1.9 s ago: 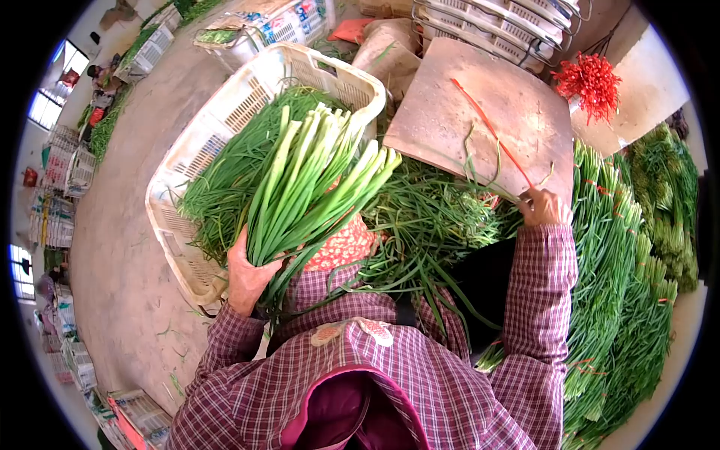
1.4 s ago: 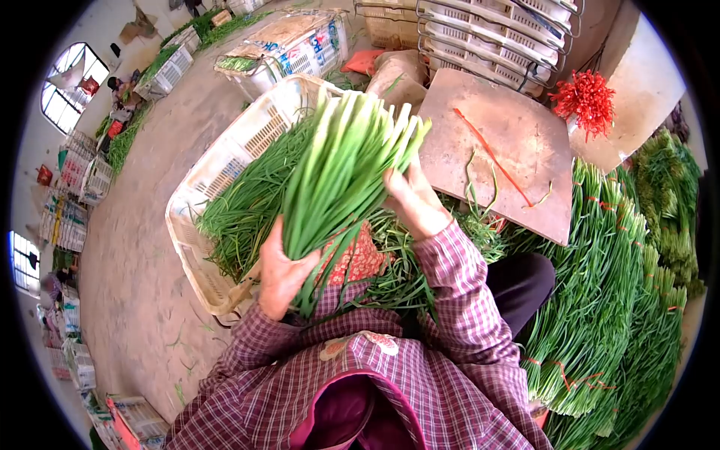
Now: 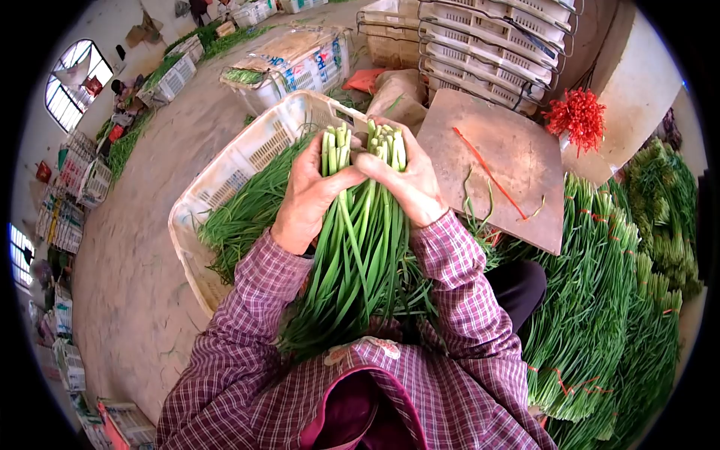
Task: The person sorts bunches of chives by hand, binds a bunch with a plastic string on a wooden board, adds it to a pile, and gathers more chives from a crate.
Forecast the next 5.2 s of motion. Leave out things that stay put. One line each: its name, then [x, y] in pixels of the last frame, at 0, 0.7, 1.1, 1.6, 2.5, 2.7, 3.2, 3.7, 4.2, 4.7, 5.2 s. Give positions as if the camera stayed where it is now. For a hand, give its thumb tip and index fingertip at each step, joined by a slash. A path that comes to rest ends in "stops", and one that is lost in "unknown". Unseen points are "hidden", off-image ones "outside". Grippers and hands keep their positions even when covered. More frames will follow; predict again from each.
bunch of green chives: [358, 231] [446, 208] [366, 223] [351, 189] [326, 88] [329, 92] [333, 92] [338, 95] [333, 99] [300, 88] [308, 87]
left hand: [363, 167]/[354, 138] [263, 79]/[285, 65] [319, 112]/[360, 99] [331, 57]/[351, 49] outside outside outside outside [276, 0]/outside outside outside
right hand: [359, 159]/[375, 119] [464, 98]/[439, 71] [337, 133]/[350, 85] [383, 30]/[379, 1] [407, 145]/[381, 128] [409, 125]/[392, 101] [389, 121]/[389, 112] [385, 109]/[394, 112] [427, 148]/[415, 161] [437, 209]/[435, 203] [346, 150]/[367, 158]

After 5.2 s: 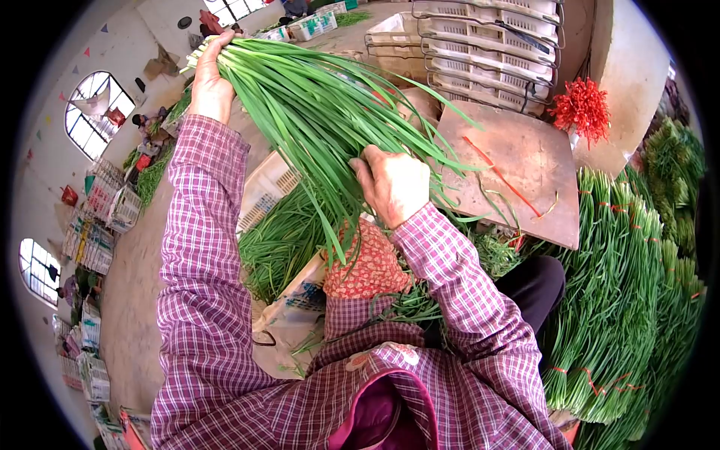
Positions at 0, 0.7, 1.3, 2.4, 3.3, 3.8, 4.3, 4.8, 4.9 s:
bunch of green chives: [315, 110] [303, 105] [289, 206] [340, 248] stops
left hand: [224, 35]/[226, 34] [215, 28]/[219, 28] [413, 224]/[402, 224] [416, 315]/[413, 312] [403, 314]/[409, 309] [406, 313]/[404, 312] [406, 315]/[403, 310] stops
right hand: [352, 161]/[371, 167] [373, 111]/[376, 127] [441, 234]/[440, 221] [373, 207]/[364, 197] [365, 190]/[355, 182] [366, 196]/[360, 190] [358, 162]/[363, 159] [356, 185]/[365, 180] [373, 167]/[379, 167]

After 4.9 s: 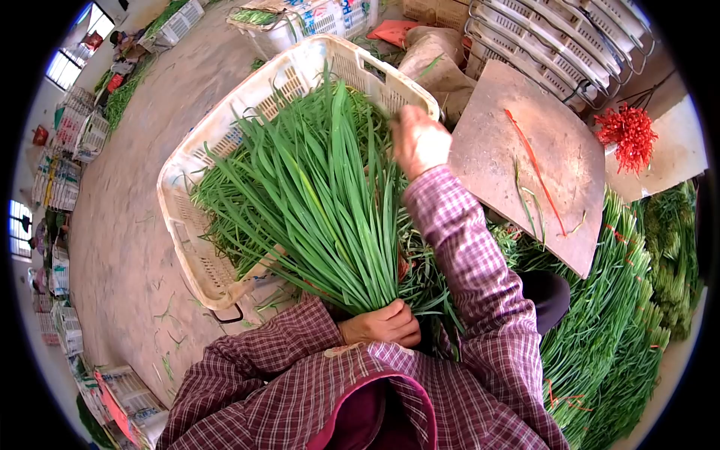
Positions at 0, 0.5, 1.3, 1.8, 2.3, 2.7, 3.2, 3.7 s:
bunch of green chives: [333, 219] [330, 221] [317, 224] [315, 226] [330, 232] [348, 245] [336, 265] [335, 252]
yellowed chive leaf: [315, 193] [312, 191] [309, 182] [306, 174] [374, 169] [523, 196] [534, 160] hidden
left hand: [403, 329]/[407, 323] [408, 327]/[404, 328] [407, 330]/[421, 319] [409, 326]/[419, 318] [414, 333]/[429, 324] [422, 335]/[425, 331] [416, 323]/[404, 319] [415, 334]/[428, 325]
right hand: [395, 122]/[402, 123] [344, 178]/[350, 170] [343, 231]/[347, 227] [341, 229]/[350, 225] [375, 254]/[382, 252] [457, 269]/[463, 259] [538, 214]/[533, 202] [369, 264]/[373, 247]

